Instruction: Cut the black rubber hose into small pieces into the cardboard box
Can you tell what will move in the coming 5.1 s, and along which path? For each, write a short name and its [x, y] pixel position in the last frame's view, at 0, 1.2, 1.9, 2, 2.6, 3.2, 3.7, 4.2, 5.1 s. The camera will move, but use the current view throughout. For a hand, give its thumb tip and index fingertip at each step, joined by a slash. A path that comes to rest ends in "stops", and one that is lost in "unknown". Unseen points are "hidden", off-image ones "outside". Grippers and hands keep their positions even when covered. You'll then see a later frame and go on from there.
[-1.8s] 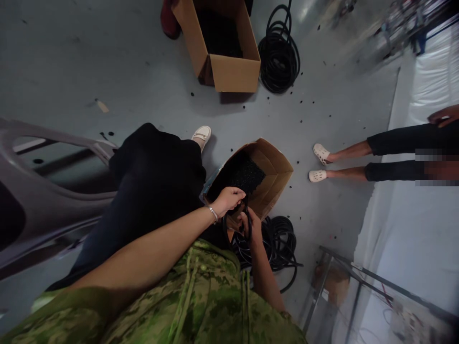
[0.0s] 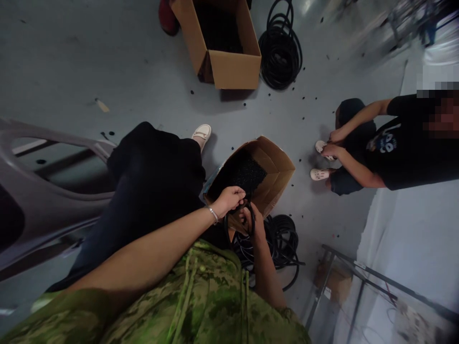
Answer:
right hand: [244, 208]/[243, 201] [243, 210]/[241, 205] [239, 216]/[237, 212] [239, 216]/[236, 213] [245, 213]/[243, 206] [247, 211]/[241, 206] [245, 211]/[241, 205] [243, 216]/[240, 212] [244, 209]/[241, 205]

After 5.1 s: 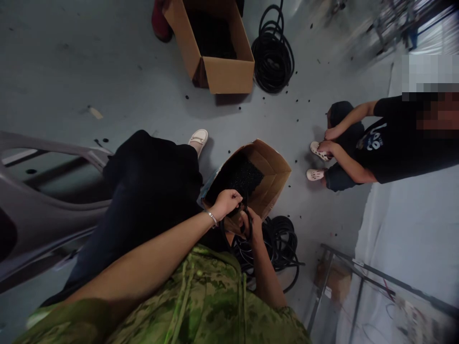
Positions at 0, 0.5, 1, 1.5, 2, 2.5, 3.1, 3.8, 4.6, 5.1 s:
black rubber hose: [222, 226] [221, 224] [224, 224] [223, 224] [225, 225] [223, 223] [223, 225] [224, 225] [229, 223] [231, 210]
black-handled scissors: [246, 214] [241, 217] [248, 216] [248, 214] [248, 214] [246, 214] [245, 217] [245, 215] [261, 201] [258, 199]
left hand: [242, 198]/[242, 201] [240, 197]/[237, 200] [244, 195]/[241, 198] [247, 197]/[244, 199] [248, 197]/[244, 200] [247, 196]/[242, 201] [245, 198]/[241, 202] [243, 198]/[242, 201] [252, 198]/[252, 197] [248, 192]/[246, 191]
right hand: [242, 212]/[239, 208] [237, 214]/[234, 212] [243, 214]/[240, 207] [242, 213]/[240, 204] [242, 213]/[240, 203] [242, 215]/[239, 209] [239, 217]/[238, 212] [240, 213]/[237, 211] [255, 196]/[255, 190] unknown

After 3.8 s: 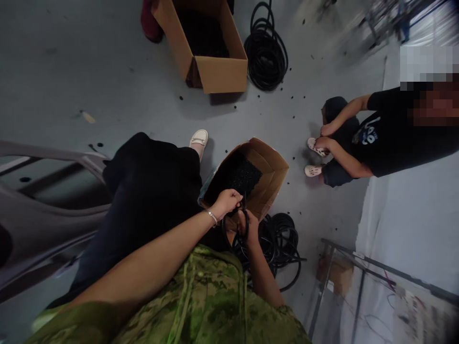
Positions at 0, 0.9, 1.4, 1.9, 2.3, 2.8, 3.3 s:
black rubber hose: [224, 225] [229, 222] [231, 209] stops
black-handled scissors: [245, 213] [260, 199] [257, 197] [255, 195] [247, 210] stops
left hand: [242, 197]/[241, 200] [251, 196]/[251, 195] [247, 190]/[245, 190] stops
right hand: [240, 212]/[237, 210] [254, 194]/[254, 188] unknown

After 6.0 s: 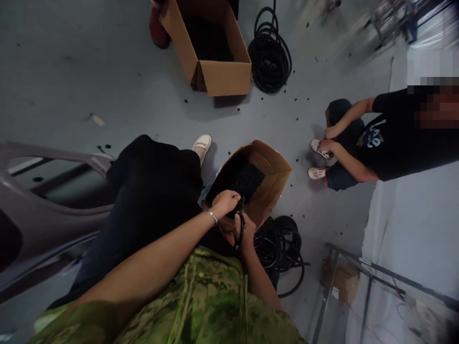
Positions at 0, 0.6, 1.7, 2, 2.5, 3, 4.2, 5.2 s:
black-handled scissors: [241, 218] [246, 217] [249, 213] [249, 212] [250, 212] [249, 212] [248, 215] [243, 217]
right hand: [237, 215]/[234, 213] [242, 212]/[240, 206] [243, 211]/[242, 202] [243, 211]/[243, 202] [243, 210]/[242, 201] [242, 210]/[242, 201] [241, 213]/[240, 208] [238, 214]/[236, 214]

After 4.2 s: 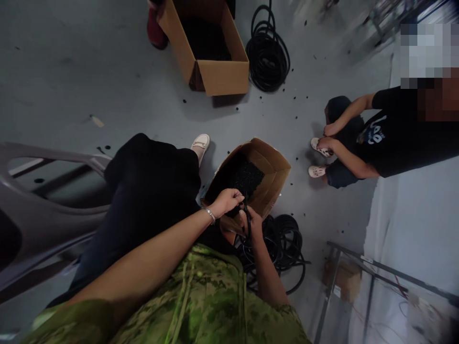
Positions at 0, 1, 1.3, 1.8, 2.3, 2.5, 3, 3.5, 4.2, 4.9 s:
right hand: [241, 211]/[239, 206] [238, 212]/[235, 213] [237, 213]/[234, 214] [243, 212]/[239, 209] [242, 210]/[241, 203] [243, 209]/[240, 201] [243, 210]/[241, 202] [241, 216]/[240, 210] stops

